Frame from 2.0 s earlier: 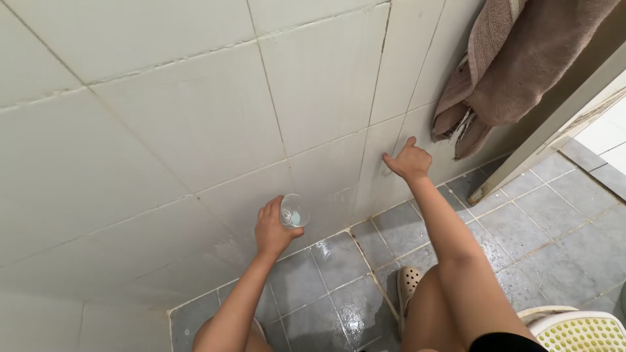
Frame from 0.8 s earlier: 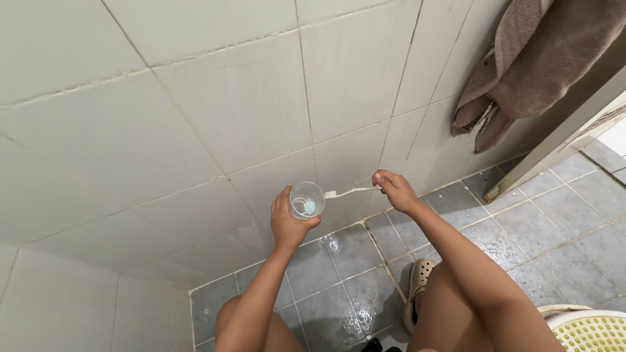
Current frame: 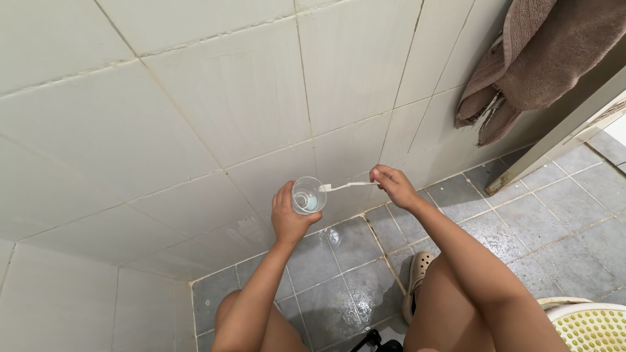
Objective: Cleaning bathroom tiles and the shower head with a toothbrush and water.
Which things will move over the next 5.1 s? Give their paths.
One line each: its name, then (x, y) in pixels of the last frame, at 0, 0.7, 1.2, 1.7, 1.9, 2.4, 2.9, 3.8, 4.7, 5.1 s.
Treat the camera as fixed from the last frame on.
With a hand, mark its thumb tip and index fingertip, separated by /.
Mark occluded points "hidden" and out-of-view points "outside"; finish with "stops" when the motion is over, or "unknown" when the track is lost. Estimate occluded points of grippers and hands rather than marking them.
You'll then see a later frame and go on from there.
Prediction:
clear plastic cup: (309, 196) (321, 202) (318, 201) (313, 203) (308, 203) (307, 201) (306, 202) (300, 205) (302, 201) (292, 203)
white toothbrush: (350, 185) (341, 205) (369, 178) (376, 185) (370, 186) (381, 174) (384, 182) (384, 185) (376, 191) (378, 193)
left hand: (318, 212)/(293, 183) (319, 216)/(313, 188) (325, 217)/(304, 187) (321, 221)/(299, 190) (316, 220)/(293, 190) (316, 218)/(293, 188) (314, 219)/(291, 189) (307, 222)/(288, 191) (310, 219)/(289, 187) (301, 219)/(278, 189)
right hand: (374, 170)/(373, 182) (354, 204)/(360, 205) (381, 182)/(385, 180) (385, 183)/(385, 185) (380, 185)/(380, 186) (395, 171)/(393, 174) (392, 177)/(391, 178) (390, 183)/(392, 185) (381, 190)/(382, 191) (386, 191)/(387, 193)

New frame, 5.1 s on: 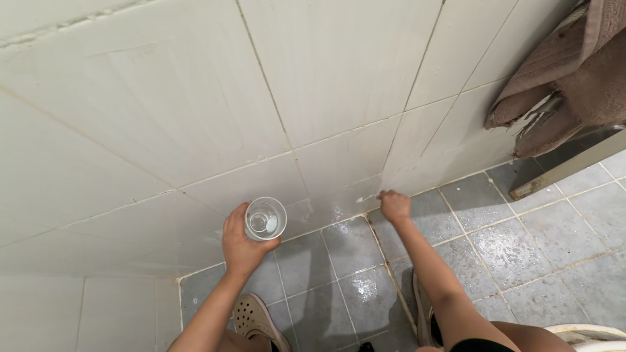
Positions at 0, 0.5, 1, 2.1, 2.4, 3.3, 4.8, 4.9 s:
clear plastic cup: (265, 219) (261, 218) (265, 219) (281, 214) (279, 213) (277, 214) (243, 235) (238, 236)
white toothbrush: (373, 197) (378, 184) (369, 194) (349, 199) (356, 199) (336, 208) stops
left hand: (275, 237)/(249, 203) (272, 235)/(244, 203) (276, 237)/(248, 205) (292, 231)/(262, 199) (291, 229)/(260, 200) (290, 229)/(259, 199) (258, 247)/(222, 223) (254, 249)/(217, 225)
right hand: (381, 195)/(382, 197) (388, 183)/(393, 190) (376, 191)/(379, 194) (356, 198)/(355, 199) (366, 197)/(369, 201) (344, 208)/(351, 210) (347, 205)/(352, 210) (349, 210)/(348, 212)

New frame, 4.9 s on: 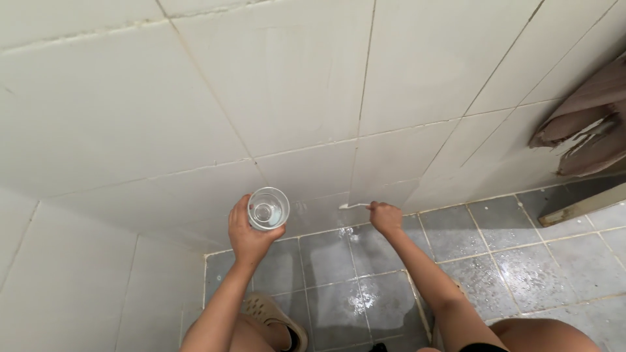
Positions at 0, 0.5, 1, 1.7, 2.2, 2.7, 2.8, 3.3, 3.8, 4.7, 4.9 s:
clear plastic cup: (268, 209) (263, 212) (264, 211) (294, 199) (322, 213) (310, 211) (296, 202) (263, 186) (333, 191) (572, 248) outside
white toothbrush: (359, 204) (371, 196) (359, 195) (364, 197) (350, 206) (344, 178) (337, 174) (344, 165) (362, 194) outside outside
left hand: (281, 224)/(250, 196) (273, 228)/(242, 201) (271, 229)/(240, 203) (298, 230)/(269, 202) (323, 246)/(301, 214) (316, 238)/(283, 213) (304, 227)/(267, 206) (270, 209)/(229, 192) (334, 217)/(310, 182) outside outside
right hand: (372, 205)/(370, 207) (384, 199)/(387, 206) (368, 198)/(372, 203) (373, 209)/(382, 205) (363, 222)/(365, 217) (354, 198)/(355, 194) (349, 189)/(351, 187) (359, 174)/(355, 173) (366, 198)/(367, 191) outside outside

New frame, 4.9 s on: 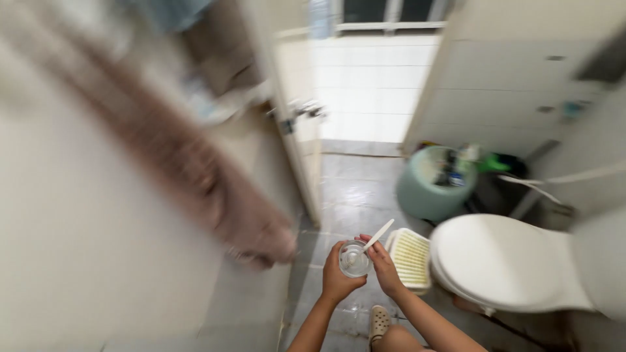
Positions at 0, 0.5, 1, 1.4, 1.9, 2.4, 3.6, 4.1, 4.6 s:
clear plastic cup: (354, 259) (435, 226) (470, 237) (487, 251) (494, 252) (512, 250) stops
white toothbrush: (375, 239) (459, 221) (497, 244) (502, 256) (513, 257) (528, 254) stops
left hand: (365, 274)/(345, 242) (448, 227)/(443, 195) (479, 226)/(491, 204) (500, 239)/(513, 219) (511, 246)/(521, 223) (544, 291)/(564, 266) outside outside outside
right hand: (370, 246)/(360, 236) (463, 213)/(455, 205) (502, 227)/(501, 224) (513, 247)/(510, 248) (524, 249)/(520, 250) (561, 337)/outside outside outside outside

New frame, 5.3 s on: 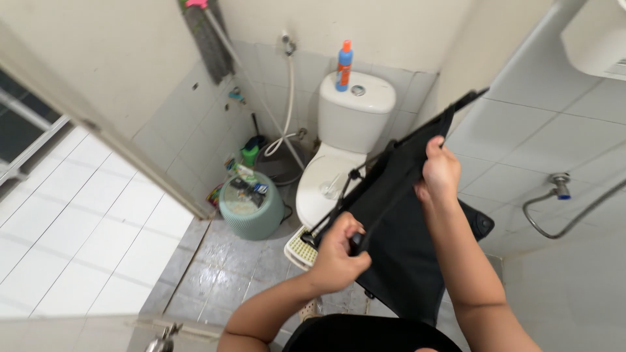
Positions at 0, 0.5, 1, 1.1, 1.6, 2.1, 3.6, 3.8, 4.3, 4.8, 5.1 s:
black folding chair: (401, 230) (229, 221) (161, 247) (169, 244) (172, 246) (163, 250) (196, 259) hidden hidden hidden hidden
left hand: (366, 255)/(358, 237) (201, 222)/(178, 204) (124, 266)/(96, 270) (135, 266)/(111, 272) (162, 265)/(153, 268) (146, 272)/(137, 269) (313, 194)/(305, 175) (396, 207)/(396, 184) outside unknown
right hand: (437, 134)/(422, 141) (290, 54)/(281, 67) (159, 141)/(153, 152) (155, 156)/(150, 165) (157, 194)/(160, 203) (176, 194)/(176, 202) (322, 190)/(336, 171) (411, 209)/(439, 199) outside unknown

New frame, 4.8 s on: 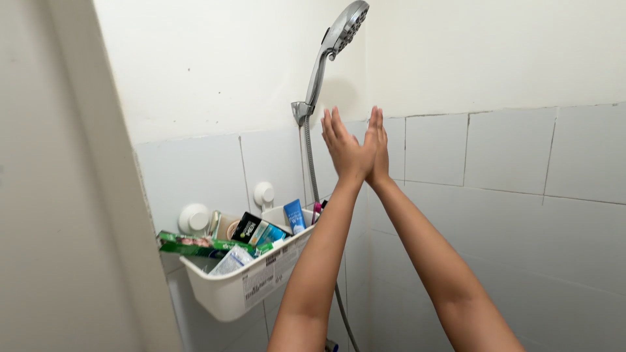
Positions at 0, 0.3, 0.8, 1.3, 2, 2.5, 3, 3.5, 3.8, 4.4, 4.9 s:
chrome handheld shower head: (335, 41) (335, 41) (371, 25) (378, 63) (450, 261) (446, 306) (400, 325) (395, 326) (396, 320) (384, 322) (386, 331)
left hand: (372, 125)/(334, 106) (365, 94)/(326, 73) (368, 88)/(334, 59) (387, 100)/(368, 71) (451, 305)/(443, 287) (391, 332)/(384, 325) (342, 334)/(343, 343) (343, 339)/(340, 345) (330, 336)/(336, 348) (342, 330)/(341, 338) (400, 345)/outside
right hand: (350, 135)/(377, 108) (344, 109)/(374, 83) (335, 82)/(354, 59) (366, 71)/(357, 69) (430, 298)/(444, 284) outside/(444, 333) outside outside outside/(393, 351) outside outside

